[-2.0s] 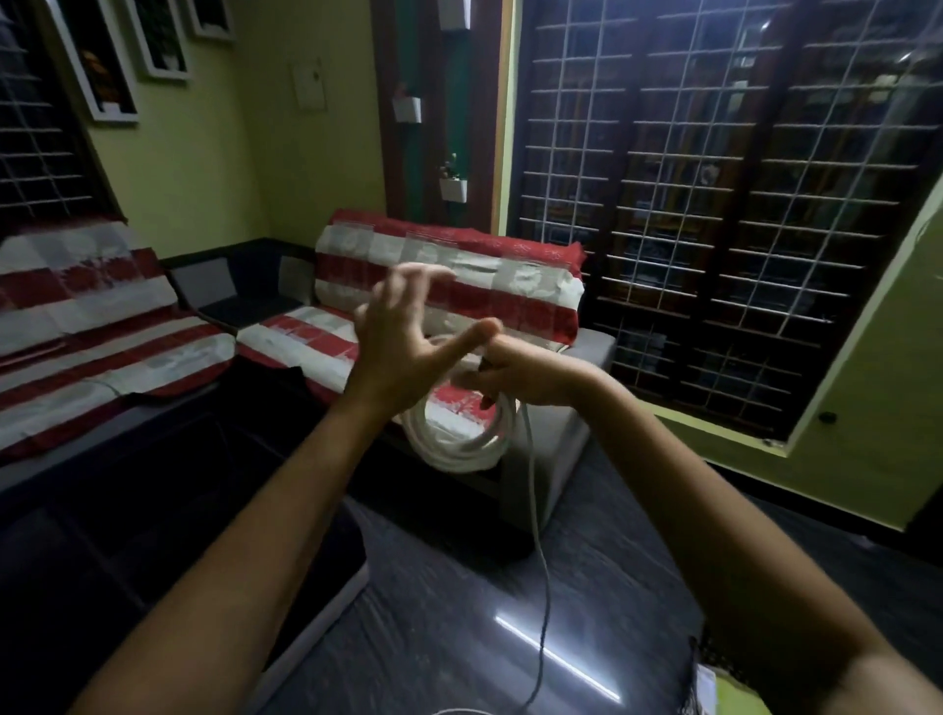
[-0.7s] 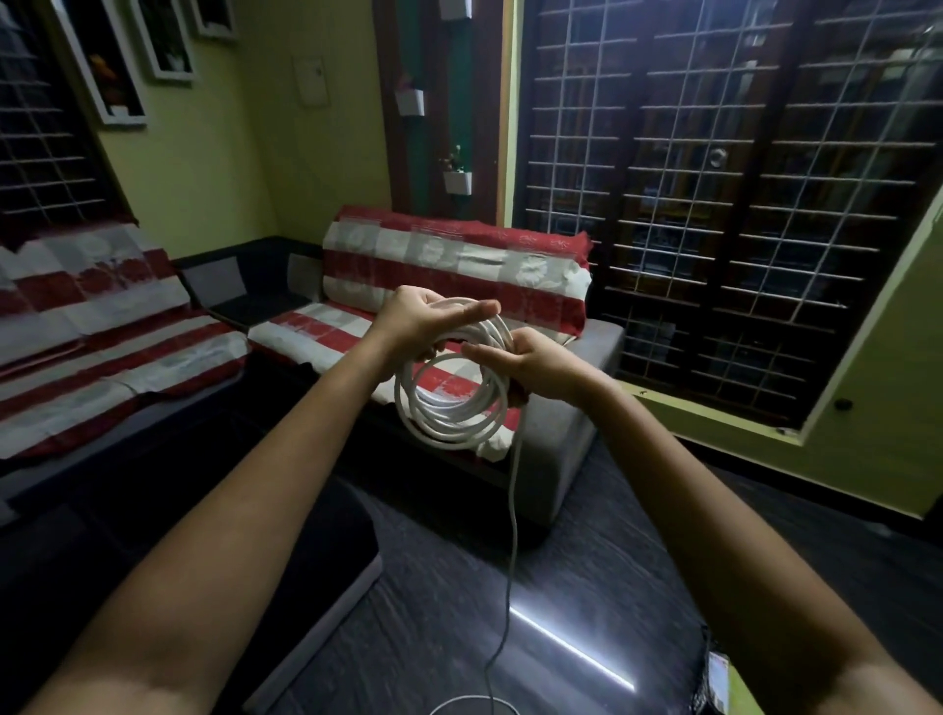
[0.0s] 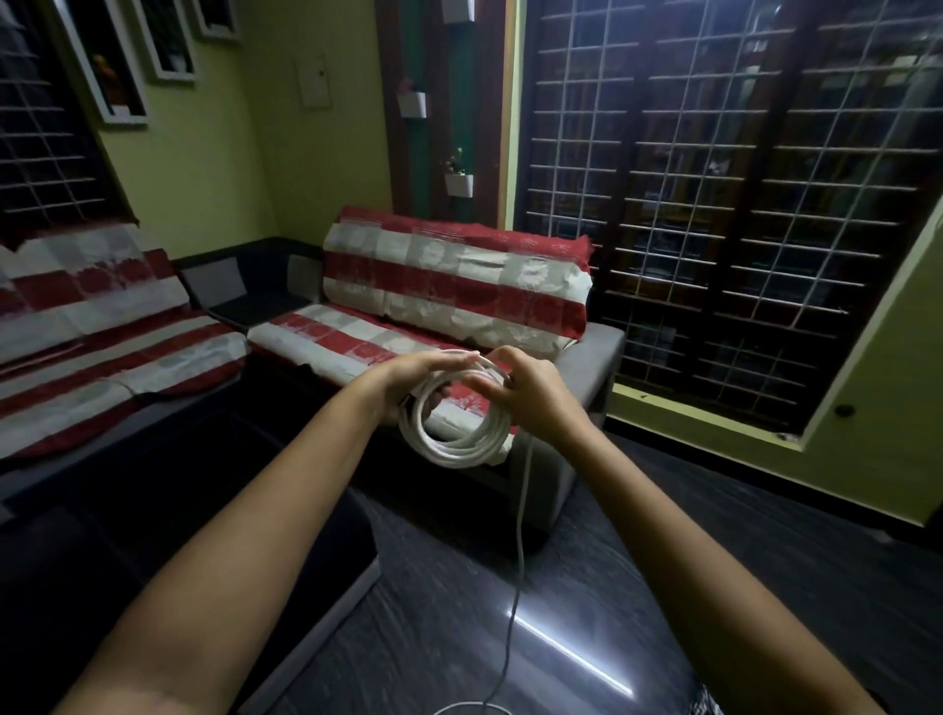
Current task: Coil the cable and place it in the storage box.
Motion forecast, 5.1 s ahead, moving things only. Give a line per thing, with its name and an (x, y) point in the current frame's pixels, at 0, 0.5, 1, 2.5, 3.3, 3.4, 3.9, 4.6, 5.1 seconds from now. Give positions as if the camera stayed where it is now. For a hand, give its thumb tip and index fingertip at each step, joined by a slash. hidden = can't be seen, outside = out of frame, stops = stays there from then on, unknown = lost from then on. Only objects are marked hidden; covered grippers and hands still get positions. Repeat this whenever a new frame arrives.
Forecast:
white cable: (457, 414) (458, 400) (458, 291) (476, 340) (466, 450) (468, 450) (481, 386) (475, 400) (471, 481)
left hand: (476, 356)/(479, 375) (487, 339)/(483, 367) (402, 248)/(430, 259) (449, 334)/(455, 323) (541, 381)/(497, 425) (539, 394)/(494, 426) (497, 307)/(470, 358) (423, 359)/(443, 389) (505, 468)/(493, 383)
right hand: (464, 381)/(486, 368) (487, 357)/(484, 380) (489, 353)/(468, 321) (507, 313)/(501, 333) (503, 434)/(506, 423) (505, 433)/(509, 421) (514, 400)/(477, 406) (492, 385)/(490, 391) (482, 446)/(475, 434)

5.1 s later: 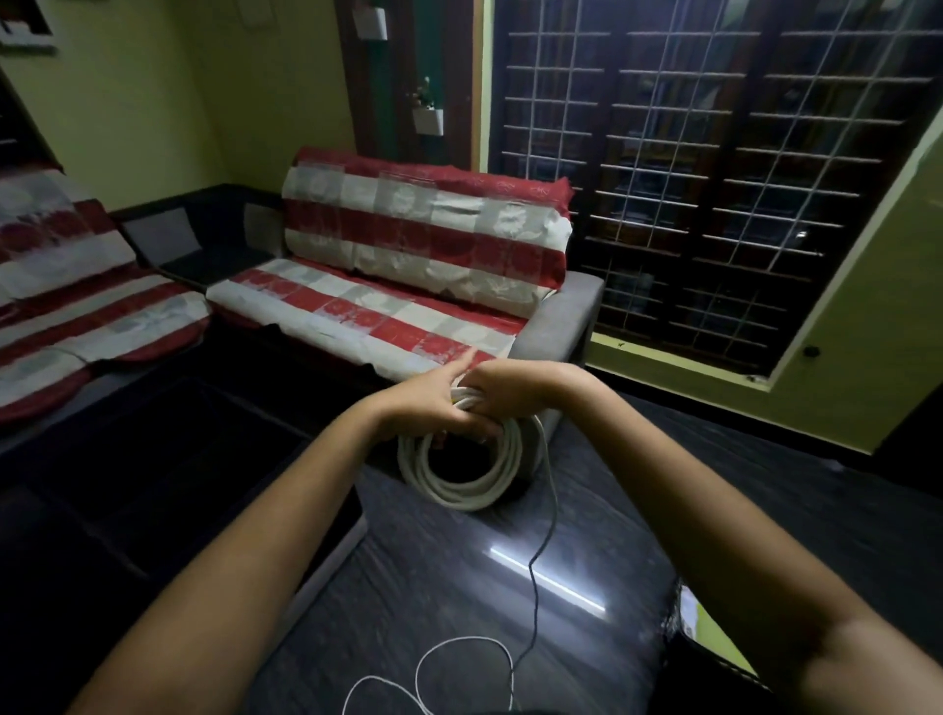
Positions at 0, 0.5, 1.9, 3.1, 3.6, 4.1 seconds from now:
white cable: (460, 448) (455, 419) (457, 324) (455, 461) (453, 402) (460, 367)
left hand: (496, 434)/(478, 343) (496, 368)/(492, 382) (421, 272)/(429, 274) (522, 378)/(497, 386) (478, 316)/(451, 348) (416, 302)/(437, 332)
right hand: (469, 412)/(461, 398) (483, 420)/(482, 412) (460, 355)/(455, 350) (467, 433)/(458, 419) (518, 422)/(494, 427) (466, 372)/(460, 380)

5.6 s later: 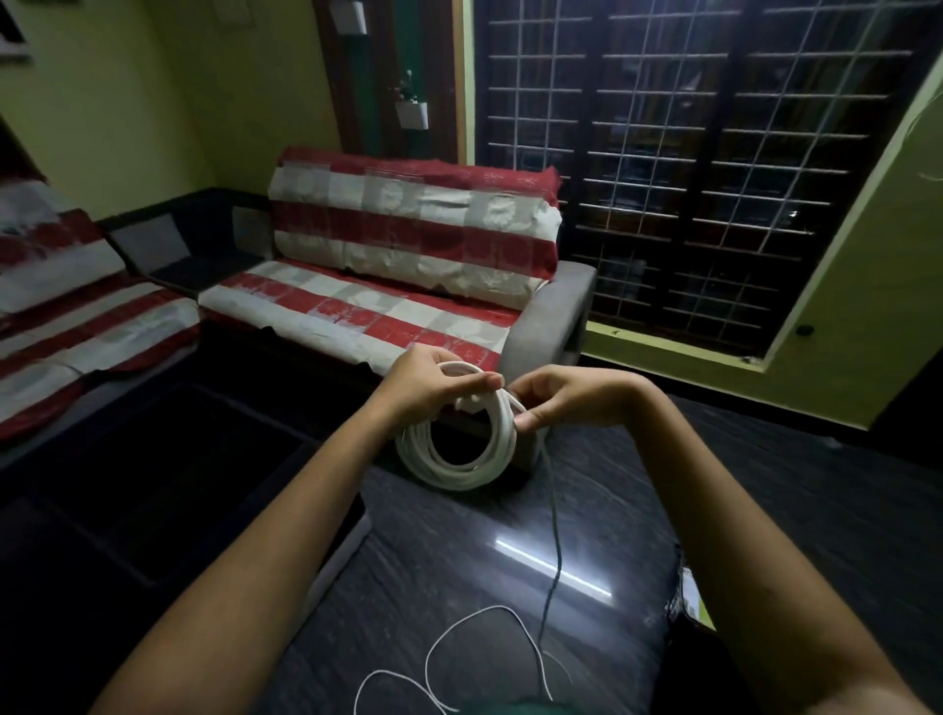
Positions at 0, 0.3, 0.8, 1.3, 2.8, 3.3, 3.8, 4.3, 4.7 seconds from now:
white cable: (455, 431) (441, 394) (427, 336) (443, 365) (431, 369) (435, 389) (437, 461) (420, 362) (434, 358)
left hand: (503, 379)/(483, 389) (489, 347)/(472, 344) (398, 258)/(398, 279) (384, 332)/(401, 333) (381, 301)/(400, 345) (367, 332)/(376, 348) (492, 395)/(478, 392) (386, 258)/(394, 327) (359, 300)/(401, 345)
right hand: (512, 430)/(497, 429) (503, 408)/(492, 422) (461, 381)/(464, 347) (468, 351)/(470, 362) (432, 369)/(436, 362) (451, 361)/(456, 373) (443, 433)/(452, 420) (469, 444)/(459, 422) (458, 364)/(445, 365)

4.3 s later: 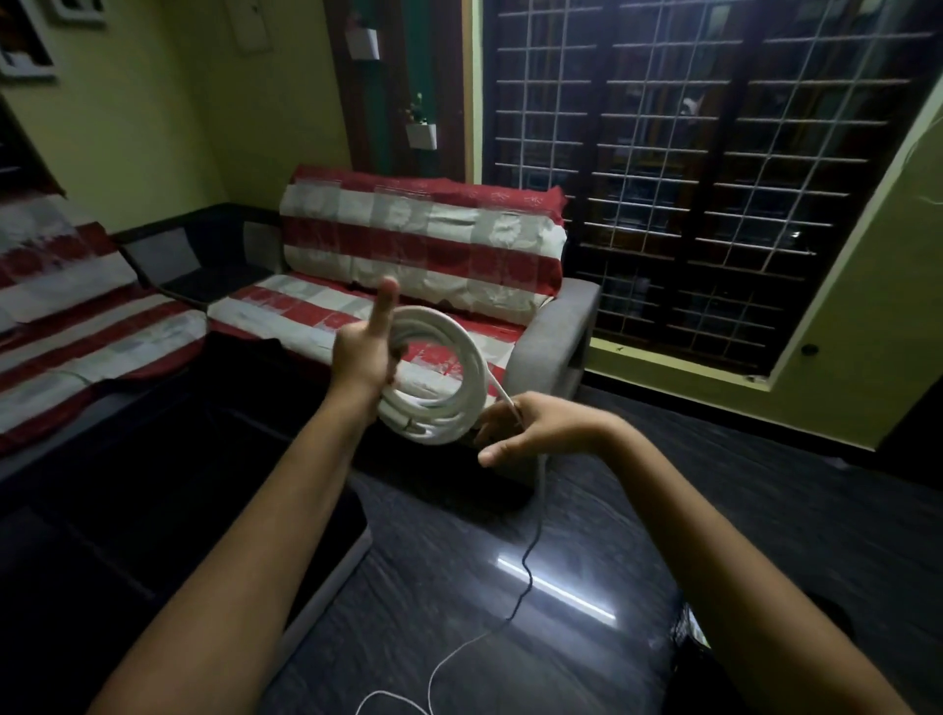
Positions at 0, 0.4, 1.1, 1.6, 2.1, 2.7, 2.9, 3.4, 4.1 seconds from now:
white cable: (430, 376) (444, 372) (434, 450) (438, 483) (423, 380) (450, 357) (447, 369) (461, 458) (432, 329)
left hand: (401, 275)/(406, 342) (372, 315)/(412, 359) (472, 377)/(437, 327) (495, 419)/(463, 445) (420, 296)/(383, 355) (378, 331)/(412, 337) (387, 358)/(413, 365) (489, 400)/(471, 378) (368, 250)/(382, 309)
right hand: (477, 457)/(467, 436) (469, 378)/(454, 379) (443, 406)/(450, 413) (472, 439)/(477, 443) (492, 414)/(477, 409) (477, 371)/(478, 356) (479, 366)/(476, 363) (466, 421)/(460, 423) (467, 373)/(439, 357)

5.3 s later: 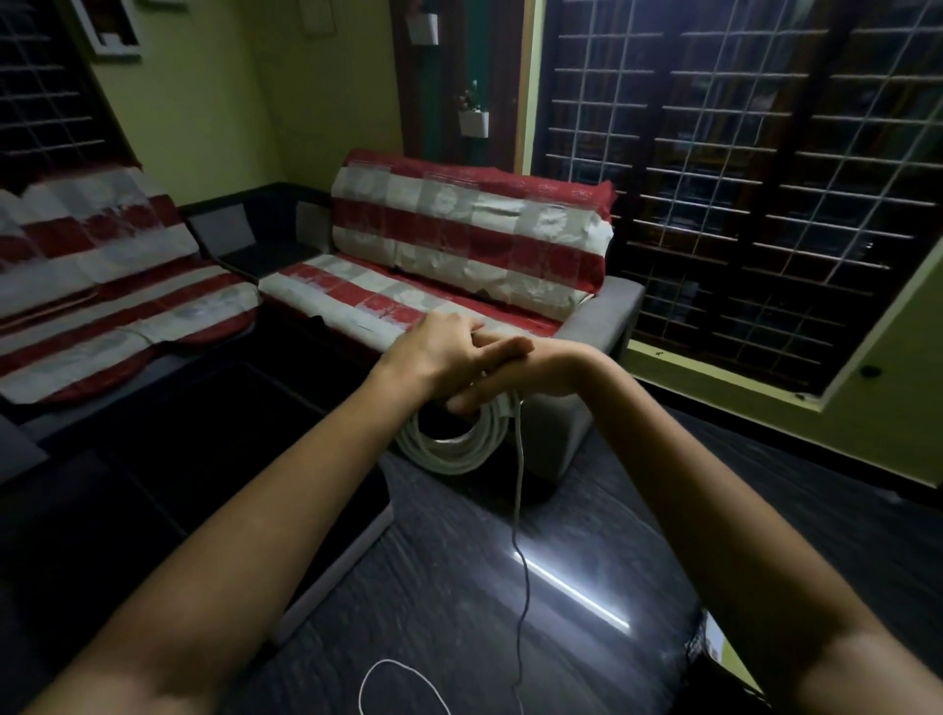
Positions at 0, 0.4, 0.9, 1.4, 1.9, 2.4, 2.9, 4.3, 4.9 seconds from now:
white cable: (452, 420) (454, 350) (453, 371) (455, 443) (430, 330) (441, 333) (453, 386) (459, 349) (465, 416)
left hand: (534, 340)/(486, 344) (464, 243)/(415, 305) (379, 340)/(426, 358) (495, 389)/(473, 367) (418, 234)/(392, 307) (350, 308)/(411, 326) (448, 314)/(408, 265) (382, 331)/(428, 344) (517, 360)/(473, 336)
right hand: (459, 409)/(448, 367) (476, 394)/(456, 365) (476, 342)/(471, 343) (446, 400)/(451, 397) (446, 371)/(446, 353) (443, 343)/(468, 334) (445, 341)/(452, 341) (470, 333)/(474, 326) (457, 391)/(457, 366)

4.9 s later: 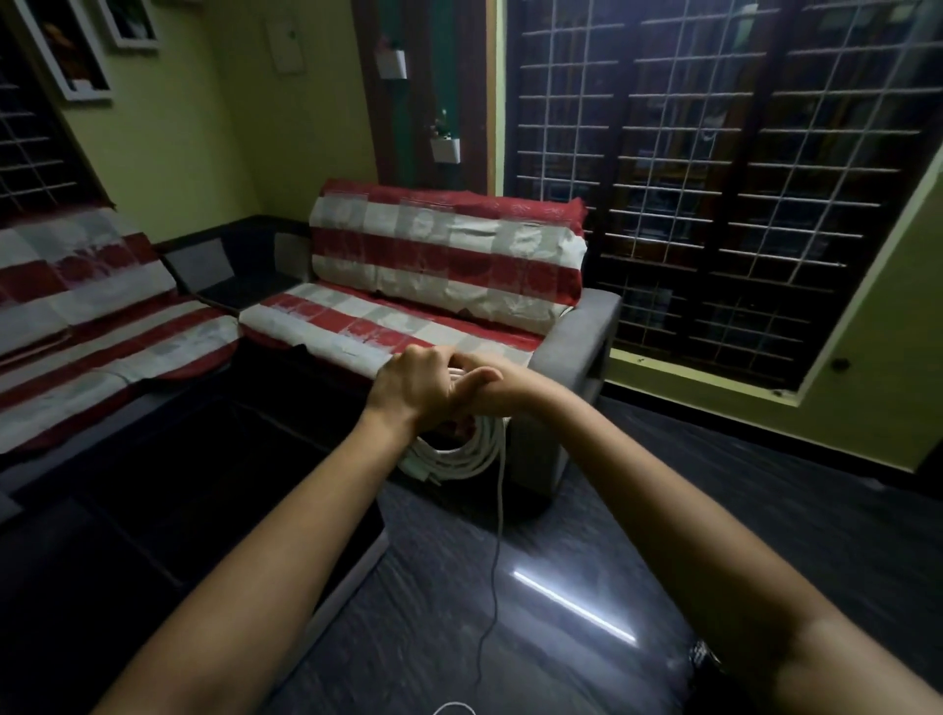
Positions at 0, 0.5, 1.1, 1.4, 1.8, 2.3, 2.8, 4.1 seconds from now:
white cable: (454, 431) (432, 302) (445, 397) (452, 450) (422, 396) (396, 292) (425, 348) (435, 334)
left hand: (500, 373)/(457, 353) (356, 219)/(386, 287) (434, 337)/(411, 295) (491, 376)/(464, 353) (486, 335)/(437, 298) (287, 223)/(347, 280) (340, 266)/(382, 325) (467, 266)/(407, 307)
right hand: (445, 407)/(444, 383) (451, 372)/(442, 347) (440, 379)/(446, 369) (446, 406)/(450, 396) (427, 405)/(422, 331) (406, 387)/(423, 338) (436, 342)/(465, 321) (442, 387)/(442, 351)

